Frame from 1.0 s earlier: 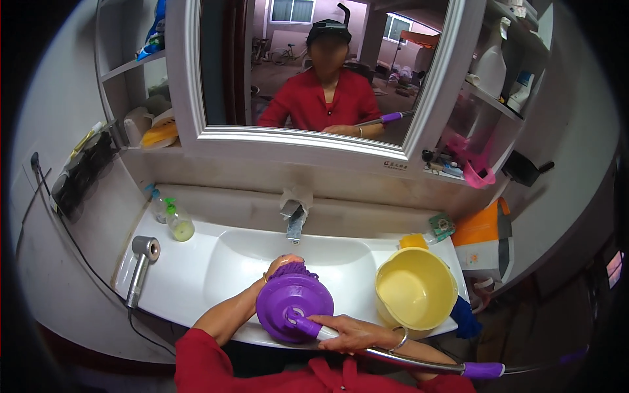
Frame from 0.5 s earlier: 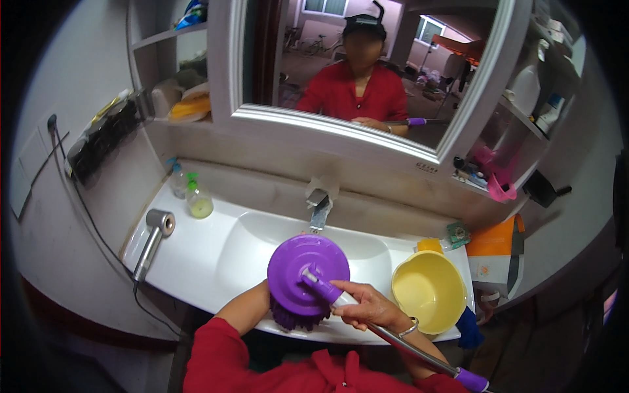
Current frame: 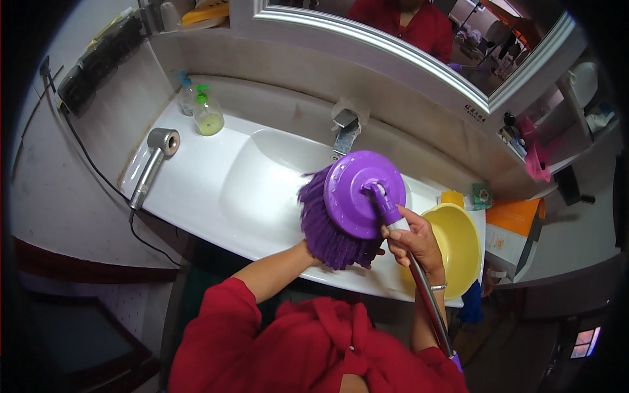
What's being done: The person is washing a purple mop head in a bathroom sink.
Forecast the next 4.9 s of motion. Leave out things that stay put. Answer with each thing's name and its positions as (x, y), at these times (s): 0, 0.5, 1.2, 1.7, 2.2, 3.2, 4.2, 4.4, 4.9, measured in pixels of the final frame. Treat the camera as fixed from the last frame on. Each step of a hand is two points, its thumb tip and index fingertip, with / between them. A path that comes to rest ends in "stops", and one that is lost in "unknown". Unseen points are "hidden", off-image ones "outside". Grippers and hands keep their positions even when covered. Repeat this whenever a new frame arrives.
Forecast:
purple spin mop with metal handle: (364, 196) (373, 213) (360, 222) (370, 216) (358, 214) (362, 219) (380, 201) (385, 197) (367, 201)
left hand: (363, 223)/(379, 219) (316, 171)/(352, 179) (334, 168)/(350, 179) (338, 185)/(348, 186) (329, 182)/(346, 186) (333, 186)/(353, 193) (311, 193)/(337, 184) (308, 192)/(342, 184) (346, 180)/(369, 176)
right hand: (395, 234)/(387, 208) (392, 256)/(389, 228) (374, 271)/(371, 240) (388, 262)/(386, 231) (383, 254)/(377, 225) (389, 251)/(382, 227) (411, 235)/(404, 211) (413, 230)/(407, 208) (398, 234)/(390, 210)

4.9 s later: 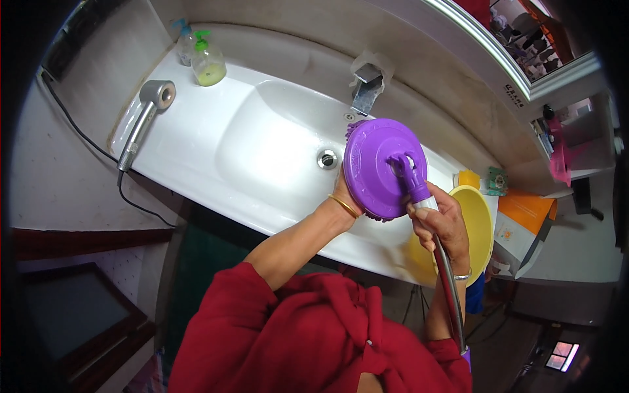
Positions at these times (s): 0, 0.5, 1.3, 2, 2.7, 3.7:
purple spin mop with metal handle: (385, 169) (375, 171) (390, 149) (374, 182) (380, 168) (460, 215)
left hand: (362, 142)/(388, 140) (359, 148)/(384, 144) (415, 196)/(403, 150) (361, 168)/(373, 153) (328, 121)/(357, 128) (305, 113)/(343, 126)
right hand: (420, 213)/(411, 183) (407, 205)/(400, 178) (448, 194)/(428, 162) (412, 226)/(402, 194) (432, 210)/(418, 179) (501, 297)/(489, 247)

